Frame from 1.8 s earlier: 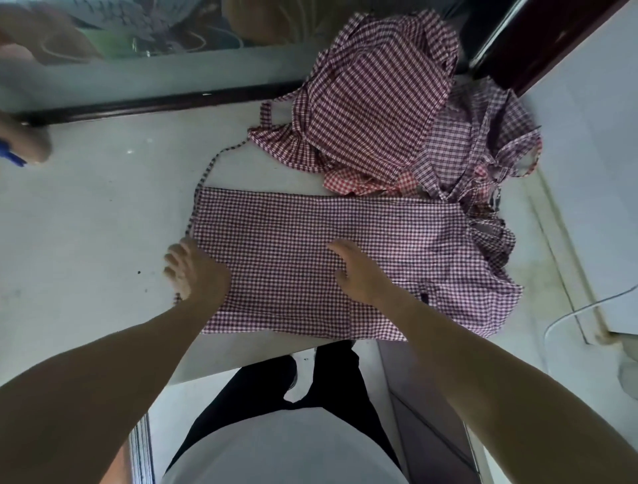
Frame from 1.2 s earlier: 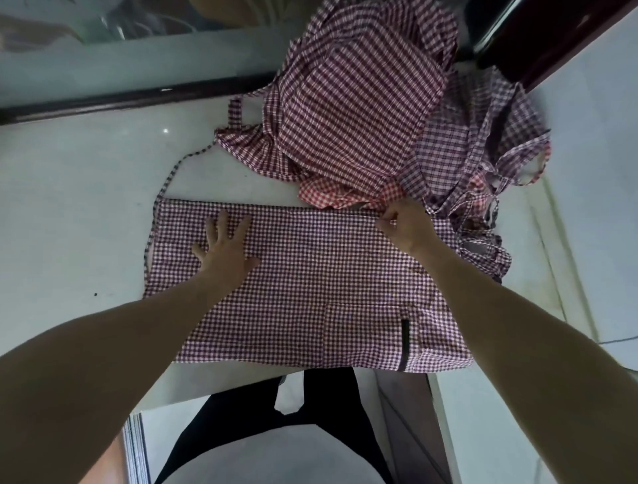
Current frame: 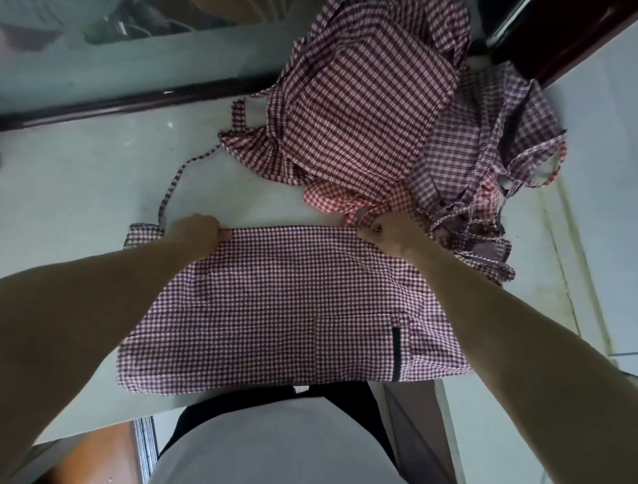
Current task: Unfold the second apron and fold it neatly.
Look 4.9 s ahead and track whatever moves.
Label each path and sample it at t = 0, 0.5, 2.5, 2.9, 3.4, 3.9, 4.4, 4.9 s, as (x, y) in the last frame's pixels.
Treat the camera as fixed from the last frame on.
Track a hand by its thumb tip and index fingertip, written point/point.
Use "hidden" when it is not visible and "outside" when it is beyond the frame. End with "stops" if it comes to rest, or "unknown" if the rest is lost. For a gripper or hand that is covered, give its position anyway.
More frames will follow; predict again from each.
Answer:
purple checked apron with zip pocket: (309, 304) (292, 310) (321, 297) (322, 301) (324, 300) (333, 301) stops
left hand: (223, 229)/(206, 231) (307, 290)/(293, 240) (382, 277)/(390, 227) stops
right hand: (356, 230)/(371, 238) (344, 239)/(355, 229) (481, 113)/(478, 111) (480, 244)/(462, 232) (485, 253)/(509, 238) (497, 251)/(509, 221) (544, 221)/(541, 212) (500, 227)/(500, 189)

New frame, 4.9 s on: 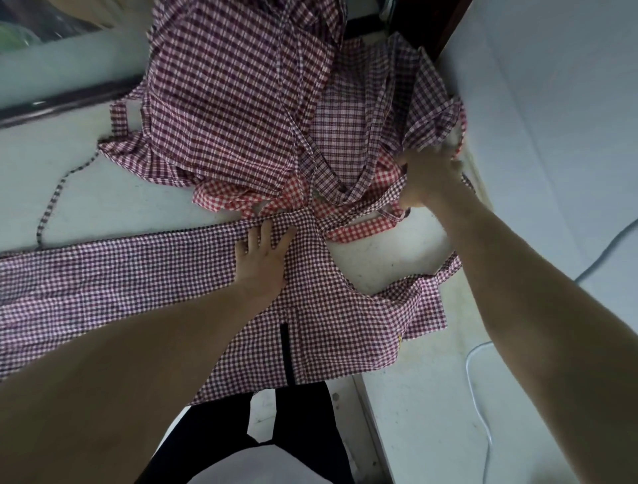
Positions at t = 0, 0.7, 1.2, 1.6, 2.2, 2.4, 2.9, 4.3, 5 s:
purple checked apron with zip pocket: (224, 304) (222, 309) (222, 309) (224, 309) (222, 311) (224, 310) (230, 317) (209, 327) (203, 325)
left hand: (284, 274)/(290, 222) (282, 272)/(289, 221) (283, 269)/(289, 221) (284, 269)/(289, 222) (284, 278)/(287, 223) (285, 278)/(287, 223) (282, 281)/(279, 235) (110, 391)/(89, 358) (157, 428)/(141, 375)
right hand: (402, 207)/(401, 167) (370, 202)/(373, 181) (471, 162)/(471, 157) (431, 187)/(460, 155) (392, 280)/(446, 271) (390, 329)/(404, 307) (454, 325)/(482, 313) (232, 374)/(233, 329) (215, 390)/(195, 342)

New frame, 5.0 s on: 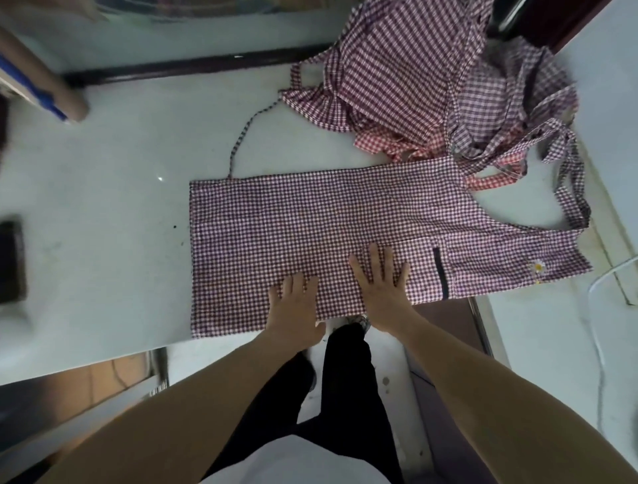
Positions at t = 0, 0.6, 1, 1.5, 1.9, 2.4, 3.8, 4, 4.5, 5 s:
purple checked apron with zip pocket: (369, 237) (372, 229) (377, 213) (374, 199) (374, 197) (372, 197) (332, 225) (335, 225) (342, 220) (340, 222)
left hand: (325, 319)/(312, 274) (299, 280)/(297, 274) (295, 242)/(283, 240) (285, 198)/(268, 199) (289, 180)/(268, 187) (270, 173)/(240, 176) (337, 251)/(321, 204) (336, 252)/(318, 201) (369, 231)/(359, 184) (380, 241)/(366, 190)
right hand: (361, 302)/(357, 253) (431, 291)/(415, 269) (439, 220)/(435, 213) (407, 165)/(433, 165) (406, 163)/(421, 173) (401, 165)/(412, 169) (370, 222)/(365, 191) (404, 191)/(411, 183) (408, 185)/(416, 172) (441, 228)/(437, 201)

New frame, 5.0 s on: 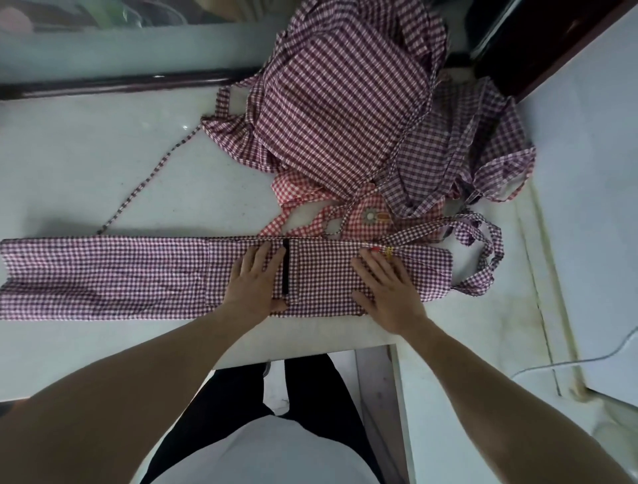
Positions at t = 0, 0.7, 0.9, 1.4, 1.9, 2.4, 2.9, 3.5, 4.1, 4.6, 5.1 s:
purple checked apron with zip pocket: (244, 277) (240, 278) (241, 280) (243, 278) (245, 279) (244, 279) (244, 278) (250, 277) (248, 277) (236, 265) (197, 206)
left hand: (289, 300)/(279, 243) (289, 299)/(279, 244) (289, 299)/(279, 245) (288, 299)/(280, 244) (287, 299)/(279, 245) (288, 300)/(279, 244) (288, 300)/(280, 245) (250, 328)/(232, 280) (193, 319)/(203, 279) (161, 285)/(173, 272) (24, 192)/(36, 186)
right hand: (357, 292)/(361, 258) (438, 281)/(451, 291) (457, 266)/(472, 283) (500, 268)/(501, 273) (446, 255)/(454, 270) (437, 246)/(451, 263) (364, 281)/(370, 251) (288, 322)/(292, 279) (303, 316)/(300, 284) (346, 290)/(341, 280) (428, 212)/(414, 183)

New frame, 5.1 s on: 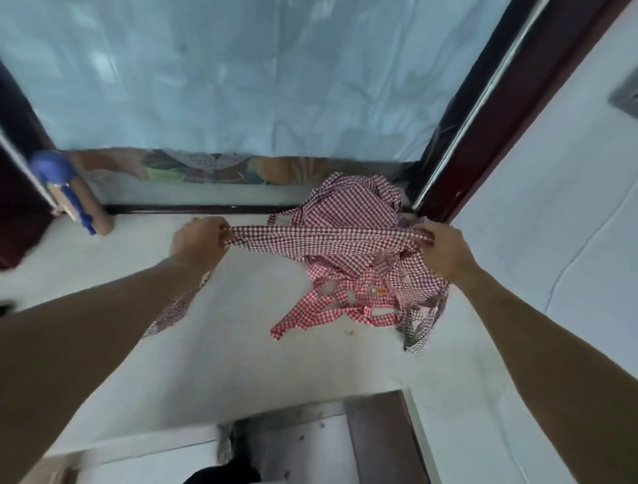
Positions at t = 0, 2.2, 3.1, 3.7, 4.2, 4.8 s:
purple checked apron with zip pocket: (314, 240) (272, 342) (279, 339) (282, 333) (279, 338) (291, 336)
left hand: (225, 232)/(225, 232) (186, 322)/(163, 318) (279, 335)/(273, 310) (327, 346)/(313, 314) stops
right hand: (422, 239)/(413, 231) (369, 313)/(379, 316) (371, 313)/(376, 315) (432, 342)/(424, 347) (463, 314)/(466, 315) (432, 353)/(432, 355)

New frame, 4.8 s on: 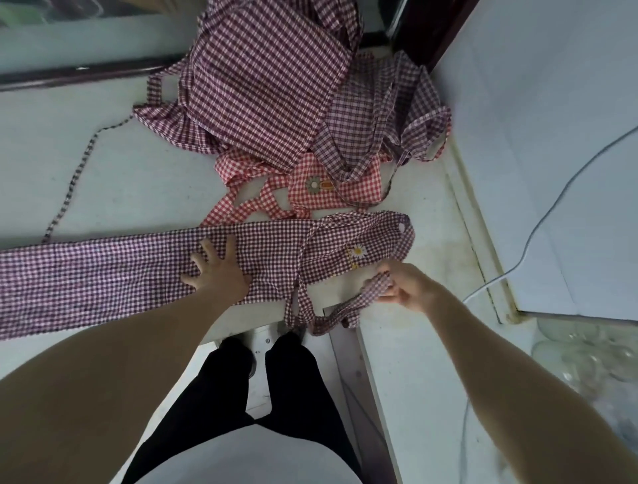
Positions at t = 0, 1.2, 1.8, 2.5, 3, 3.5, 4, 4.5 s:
purple checked apron with zip pocket: (189, 271) (210, 266) (222, 259) (215, 265) (197, 276) (184, 286) (188, 307) (184, 315)
left hand: (250, 274)/(230, 234) (289, 266)/(276, 224) (294, 265)/(293, 224) (159, 264)/(157, 225) (97, 264)/(102, 249) (74, 278)/(80, 272) (42, 338)/(40, 326) (51, 353)/(24, 329)
right hand: (378, 269)/(378, 271) (426, 211)/(457, 210) (381, 223)/(390, 197) (268, 225)/(273, 209) (237, 262)/(242, 228) (241, 265)/(243, 248) (282, 298)/(271, 284) (273, 320)/(265, 287)

